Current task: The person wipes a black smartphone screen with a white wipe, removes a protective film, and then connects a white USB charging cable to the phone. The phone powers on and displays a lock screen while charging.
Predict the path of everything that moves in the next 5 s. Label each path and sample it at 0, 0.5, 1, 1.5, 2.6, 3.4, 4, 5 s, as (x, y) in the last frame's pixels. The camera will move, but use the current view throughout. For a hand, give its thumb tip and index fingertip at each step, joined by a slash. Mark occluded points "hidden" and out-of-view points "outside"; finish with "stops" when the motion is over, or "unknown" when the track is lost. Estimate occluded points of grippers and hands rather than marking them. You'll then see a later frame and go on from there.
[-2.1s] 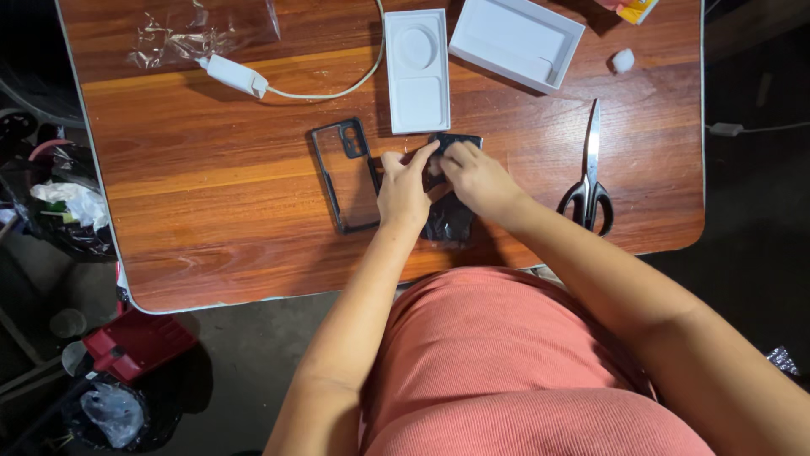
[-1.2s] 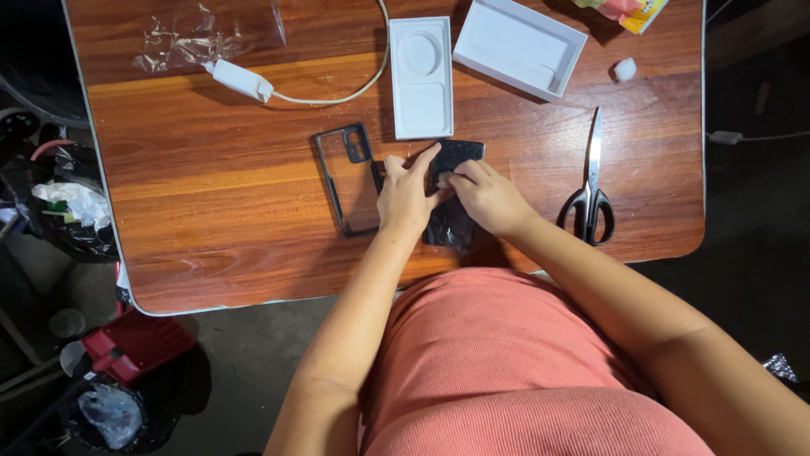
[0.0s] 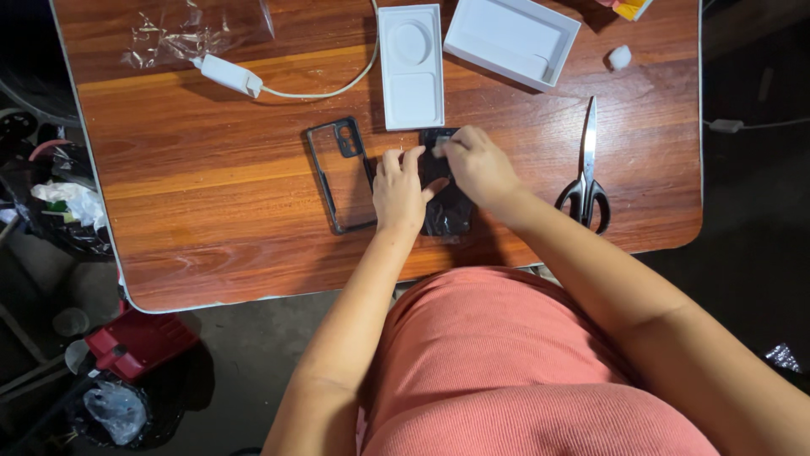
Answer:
white wipe: (440, 148) (425, 154) (543, 119) (558, 140) stops
white cotton ball: (619, 57) (619, 57) (619, 57) (621, 66) (465, 151) (483, 167) (497, 180) (460, 162)
clear protective film: (447, 189) (447, 189) (447, 189) (447, 189) (447, 189) (457, 178) (424, 130) (396, 121)
left hand: (442, 184)/(419, 149) (439, 184)/(407, 143) (446, 184)/(443, 161) (462, 187)/(456, 163) (465, 191)/(457, 162) (457, 233)/(466, 198) (416, 141)/(426, 133) (369, 166)/(380, 142)
right hand: (452, 158)/(444, 152) (441, 163)/(428, 157) (538, 122)/(539, 118) (617, 78)/(619, 60) (471, 161)/(466, 152) (499, 209)/(491, 199) (500, 185)/(497, 174) (465, 172)/(462, 162)

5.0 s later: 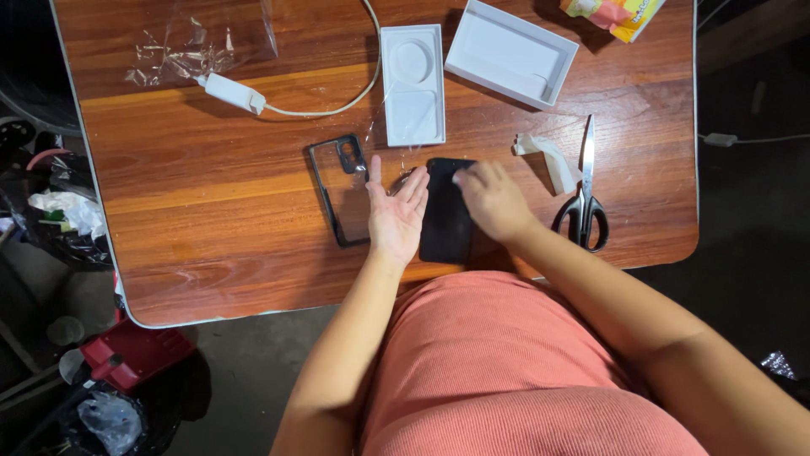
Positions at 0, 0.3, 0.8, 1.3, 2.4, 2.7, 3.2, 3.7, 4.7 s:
black smartphone: (448, 212) (444, 224) stops
white wipe: (548, 160) (548, 160) (548, 160) (539, 142) (431, 190) (467, 190) (475, 237) (471, 237) (482, 226)
white cotton ball: (457, 179) (468, 167) (485, 148) (514, 106) stops
clear protective film: (394, 137) (402, 136) (426, 133) (440, 158) (405, 182) (439, 212) (445, 228) stops
left hand: (366, 183)/(378, 158) (367, 183)/(380, 157) (375, 177)/(391, 154) (401, 189)/(395, 171) (389, 220)/(377, 198) (406, 241)/(426, 225) (421, 264)/(447, 246) (434, 263)/(445, 229) (442, 255)/(433, 204)
right hand: (461, 188)/(459, 179) (448, 192)/(446, 183) (489, 159)/(490, 152) (556, 150)/(540, 136) (447, 204)/(430, 189) (482, 194)/(474, 183) (466, 210)/(469, 222) (463, 215)/(471, 224) (484, 194)/(492, 212)

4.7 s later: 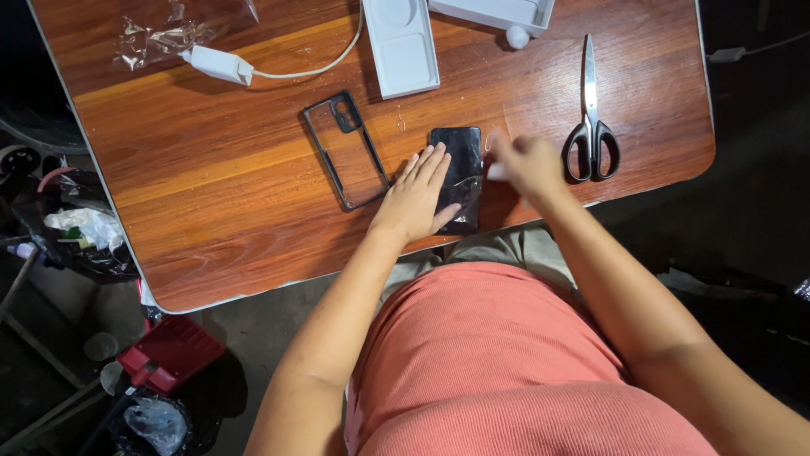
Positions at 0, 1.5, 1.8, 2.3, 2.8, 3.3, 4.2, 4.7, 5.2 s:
white wipe: (496, 171) (451, 133) (463, 135) (472, 140) (466, 150) (469, 164) (455, 138) (438, 136) (433, 133)
right hand: (496, 137)/(505, 158) (463, 145)/(451, 140) (473, 144)/(464, 136) (480, 150)/(472, 141) (478, 158)/(467, 155) (478, 174)/(469, 167) (465, 148)/(457, 140) (451, 143)/(443, 136) (447, 138)/(438, 134)

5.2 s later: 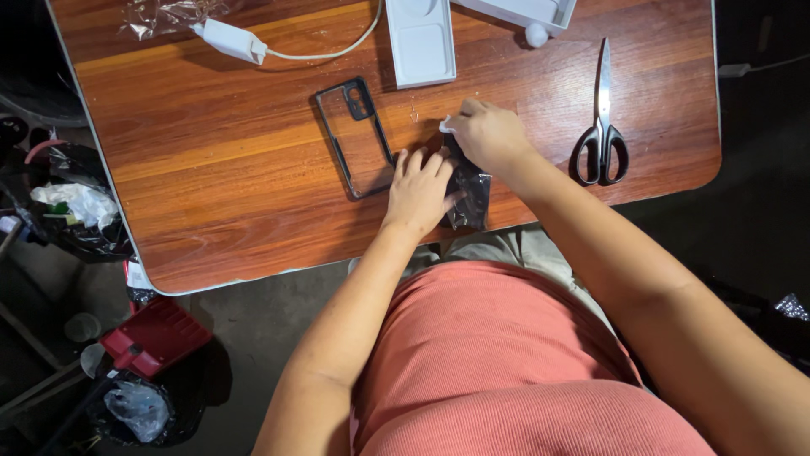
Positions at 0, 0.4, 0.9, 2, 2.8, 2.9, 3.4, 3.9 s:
white wipe: (445, 125) (450, 142) (461, 138) (472, 159) (466, 160) (464, 167) (457, 126) (455, 161)
left hand: (462, 195)/(453, 157) (461, 197)/(447, 175) (459, 197)/(463, 169) (455, 198)/(464, 179) (459, 229)/(467, 176) (457, 230)/(468, 176) (457, 228)/(470, 172) (458, 224)/(458, 182)
right hand: (459, 132)/(450, 127) (460, 147)/(454, 144) (470, 146)/(460, 141) (484, 168)/(474, 162) (476, 170)/(467, 162) (474, 172)/(467, 166) (468, 133)/(459, 125) (465, 165)/(460, 162)

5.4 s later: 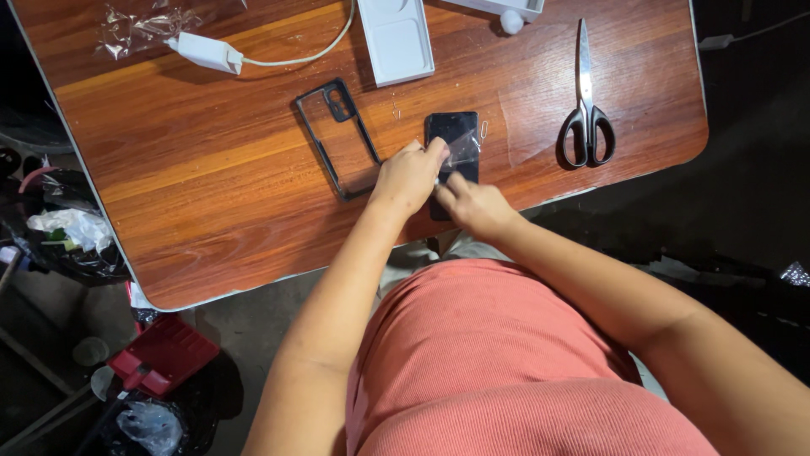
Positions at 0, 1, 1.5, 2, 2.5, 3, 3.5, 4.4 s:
white wipe: (439, 190) (481, 196) (467, 121) (461, 128) (452, 166) (440, 148) (437, 163) (445, 155)
clear protective film: (458, 143) (457, 146) (450, 165) stops
left hand: (444, 158)/(436, 156) (451, 172)/(444, 167) (452, 210)/(446, 165) (445, 226)/(451, 185) (445, 225)/(448, 189) (445, 226)/(453, 184) (442, 224)/(440, 199) (440, 218)/(443, 196)
right hand: (453, 203)/(435, 185) (491, 186)/(489, 191) (472, 126)/(469, 117) (470, 136)/(461, 127) (462, 172)/(451, 167) (454, 155)/(440, 149) (449, 167)/(438, 164) (455, 162)/(445, 158)

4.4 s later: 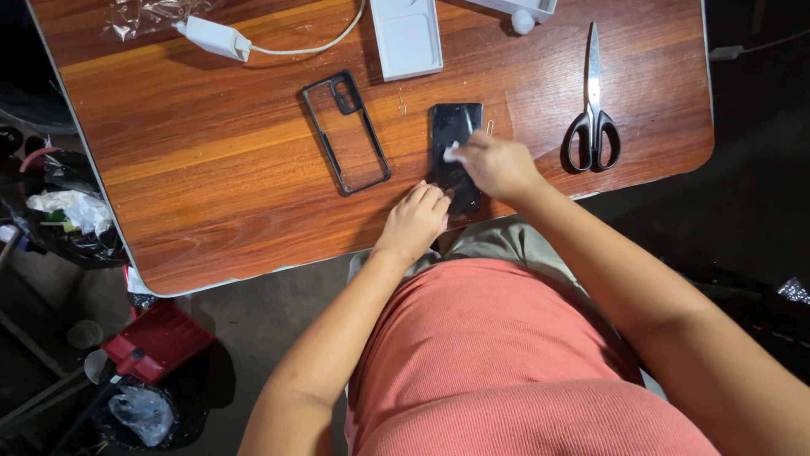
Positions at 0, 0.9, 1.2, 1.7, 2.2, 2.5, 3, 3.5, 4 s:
white wipe: (452, 153) (451, 196) (455, 185) (449, 180) (520, 215) (468, 204) (450, 191) (533, 161) (473, 140)
clear protective film: (456, 158) (459, 148) (460, 144) (460, 143) (460, 143) (459, 143) (460, 140) (461, 156) (458, 157)
left hand: (444, 216)/(448, 194) (446, 176)/(443, 174) (447, 176)/(442, 175) (443, 176)/(442, 173) (446, 174)/(441, 172) (446, 174)/(440, 171) (446, 177)/(443, 174) (456, 207)/(458, 170) (452, 213)/(452, 191)
right hand: (462, 161)/(452, 156) (473, 217)/(456, 196) (472, 213)/(459, 186) (459, 215)/(446, 187) (522, 196)/(521, 193) (463, 207)/(466, 192) (452, 191)/(462, 194) (536, 163)/(548, 157) (490, 152)/(474, 133)

